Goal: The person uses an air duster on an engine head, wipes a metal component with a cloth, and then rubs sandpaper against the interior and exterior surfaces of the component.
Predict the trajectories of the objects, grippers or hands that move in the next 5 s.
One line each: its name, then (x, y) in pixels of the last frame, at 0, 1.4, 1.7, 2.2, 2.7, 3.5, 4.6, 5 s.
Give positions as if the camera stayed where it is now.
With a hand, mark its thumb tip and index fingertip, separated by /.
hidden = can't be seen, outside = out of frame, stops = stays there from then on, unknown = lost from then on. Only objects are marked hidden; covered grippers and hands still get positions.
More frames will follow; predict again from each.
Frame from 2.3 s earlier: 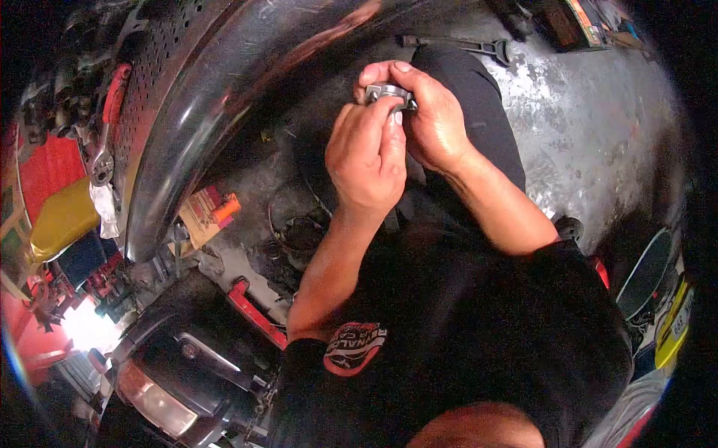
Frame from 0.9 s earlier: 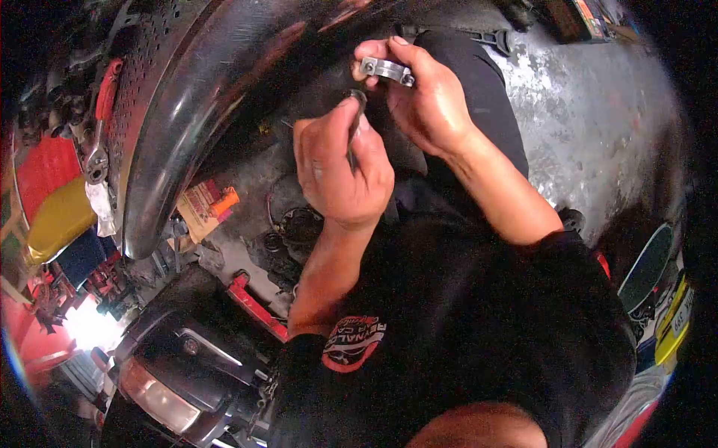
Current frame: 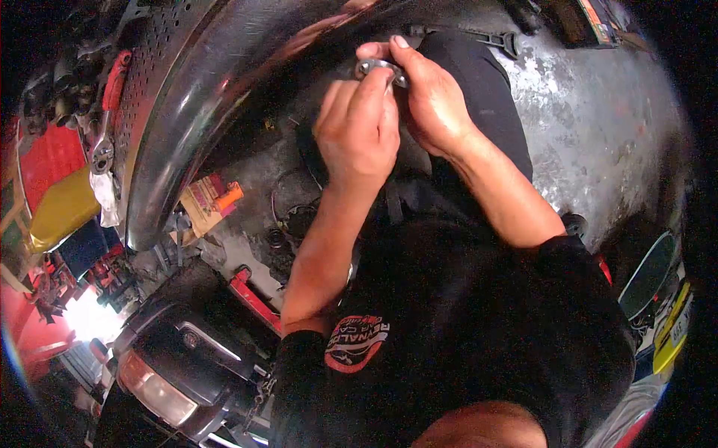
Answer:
silver metal bearing cap: (383, 66) (390, 87) (393, 75) (393, 83) (401, 80) (401, 78) (407, 82) (400, 76)
folded gray sandpaper piece: (389, 82) (348, 100) (352, 108) (404, 114) (410, 107) (409, 101) stops
left hand: (382, 90)/(386, 68) (350, 102)/(340, 86) (346, 117)/(334, 96) (391, 114)/(387, 94) (397, 114)/(400, 84) (396, 107)/(398, 88) (405, 110)/(405, 87) (396, 107)/(401, 85)
right hand: (397, 45)/(361, 57) (391, 67)/(369, 94) (393, 50)/(360, 71) (398, 66)/(369, 81) (412, 59)/(375, 77) stops

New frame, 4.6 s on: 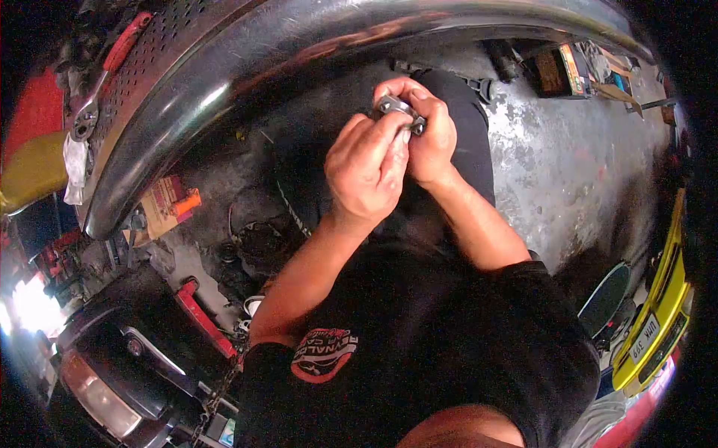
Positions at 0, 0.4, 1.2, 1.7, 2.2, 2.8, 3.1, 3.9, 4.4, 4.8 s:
silver metal bearing cap: (403, 110) (398, 104) (402, 109) (400, 105) (391, 100) (392, 105) (399, 116) (422, 97) (410, 91) (410, 84)
folded gray sandpaper piece: (402, 130) (404, 126) (401, 141) (407, 126) (399, 121) (370, 126) (366, 127) (373, 137) (412, 113) (401, 141)
left hand: (399, 133)/(406, 113) (392, 129)/(404, 110) (388, 142)/(392, 121) (397, 127)/(401, 105) (384, 127)/(392, 106) (361, 130)/(371, 103) (371, 124)/(369, 100) (370, 140)/(369, 121) (404, 116)/(413, 94) (391, 155)/(408, 107)
right hand: (415, 90)/(377, 101) (414, 90)/(377, 101) (414, 89)/(373, 99) (414, 87)/(375, 101) (409, 79)/(367, 94) (413, 54)/(370, 98) (435, 78)/(395, 90) (433, 74)/(392, 82) (427, 68)/(382, 75) (429, 64)/(384, 69)

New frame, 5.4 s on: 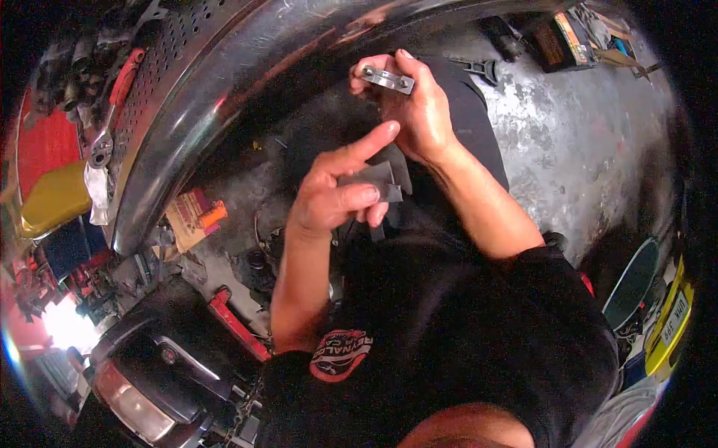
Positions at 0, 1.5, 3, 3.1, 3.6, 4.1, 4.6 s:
silver metal bearing cap: (387, 80) (409, 98) (367, 91) (366, 91) (379, 94) (377, 94) (369, 91)
folded gray sandpaper piece: (376, 188) (404, 159) (359, 106) (363, 110) (379, 112) (377, 112) (303, 158)
left hand: (376, 192)/(394, 129) (408, 165)/(405, 140) (358, 120)/(356, 96) (359, 117)/(355, 88) (380, 120)/(378, 99) (376, 116)/(374, 92) (313, 149)/(298, 137)
right hand: (404, 51)/(358, 69) (404, 57)/(374, 96) (391, 55)/(348, 86) (389, 54)/(345, 88) (407, 54)/(351, 88) (402, 56)/(350, 87) (387, 62)/(342, 83)

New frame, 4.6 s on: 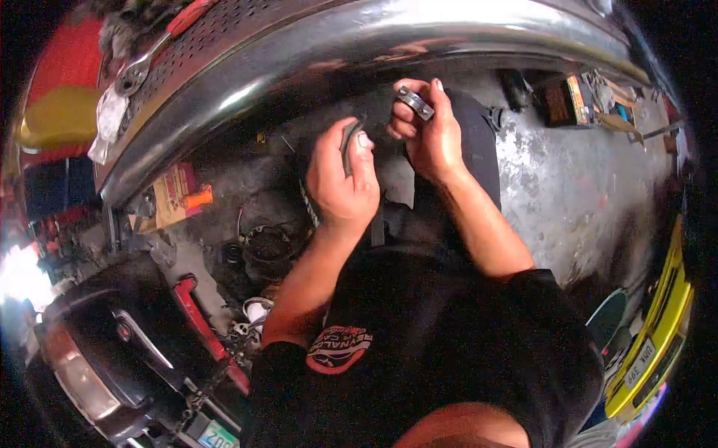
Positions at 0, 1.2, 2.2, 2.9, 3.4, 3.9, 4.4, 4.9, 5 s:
silver metal bearing cap: (415, 103) (390, 125) (401, 117) (391, 128) (370, 143) (377, 142) (411, 117) (402, 129) (404, 130)
folded gray sandpaper piece: (351, 141) (365, 143) (381, 134) (358, 126) (341, 124) (356, 129) (334, 138) (390, 161) (400, 155)
left hand: (363, 135)/(353, 121) (358, 150)/(356, 137) (388, 141)/(379, 121) (352, 136)/(344, 130) (341, 128)/(334, 129) (355, 138)/(347, 124) (334, 143)/(336, 139) (386, 168)/(385, 146) (393, 160)/(397, 137)
right hand: (436, 83)/(395, 90) (393, 113)/(363, 126) (408, 95)/(375, 113) (391, 108)/(370, 124) (374, 120)/(362, 136) (381, 108)/(365, 140) (433, 80)/(389, 112) (424, 91)/(377, 119) (425, 92)/(379, 120)

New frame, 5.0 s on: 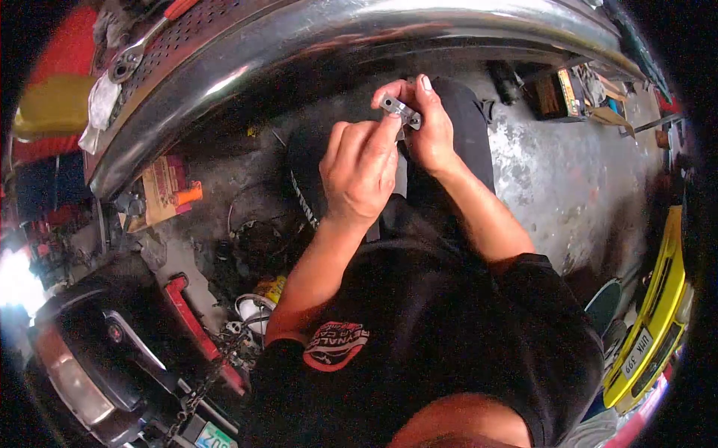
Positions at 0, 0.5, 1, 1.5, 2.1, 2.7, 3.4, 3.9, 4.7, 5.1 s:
silver metal bearing cap: (402, 111) (398, 107) (394, 105) (402, 105) (405, 112) (413, 112) (411, 109) (412, 111) (426, 111) (422, 115)
folded gray sandpaper piece: (399, 133) (399, 124) (402, 123) (375, 117) (388, 119) (395, 119) (395, 117) (394, 117) (406, 117) (406, 118)
left hand: (391, 140)/(396, 115) (393, 131)/(396, 108) (388, 126)/(398, 106) (391, 120)/(389, 113) (405, 118)/(400, 134) (412, 116)/(398, 129) (410, 114)/(396, 123) (412, 116)/(396, 126) (419, 114)/(405, 125) (423, 120)/(414, 126)
right hand: (423, 74)/(376, 103) (419, 73)/(371, 103) (414, 75)/(372, 105) (424, 76)/(379, 100) (429, 88)/(384, 105) (435, 90)/(391, 103) (437, 87)/(390, 101) (435, 87)/(390, 101) (450, 85)/(399, 98) (441, 91)/(398, 104)

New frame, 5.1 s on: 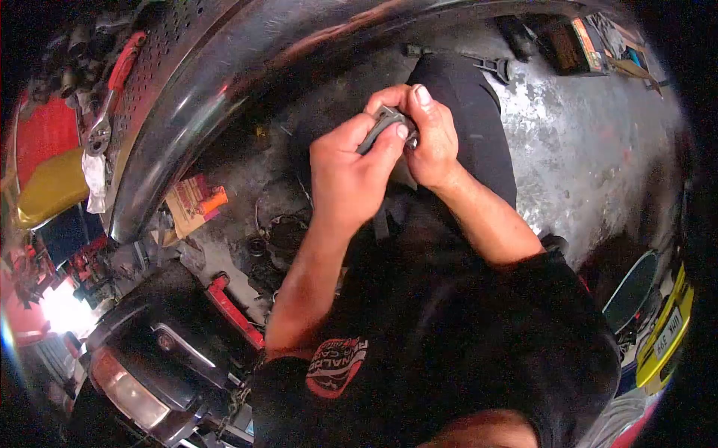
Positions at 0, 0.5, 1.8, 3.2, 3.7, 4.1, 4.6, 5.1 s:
folded gray sandpaper piece: (379, 129) (374, 127) (413, 143) (404, 137) (404, 139) (403, 136) (401, 133) (411, 122)
left hand: (399, 128)/(391, 136) (394, 126)/(385, 134) (396, 140)/(407, 118) (400, 147)/(406, 115) (395, 154)/(400, 122) (398, 146)/(397, 118) (389, 144)/(396, 123) (397, 143)/(402, 116)
right hand: (417, 86)/(370, 109) (418, 84)/(367, 107) (425, 73)/(372, 105) (412, 76)/(369, 111) (412, 78)/(369, 117) (412, 74)/(368, 113) (415, 73)/(369, 113) (417, 71)/(367, 110)

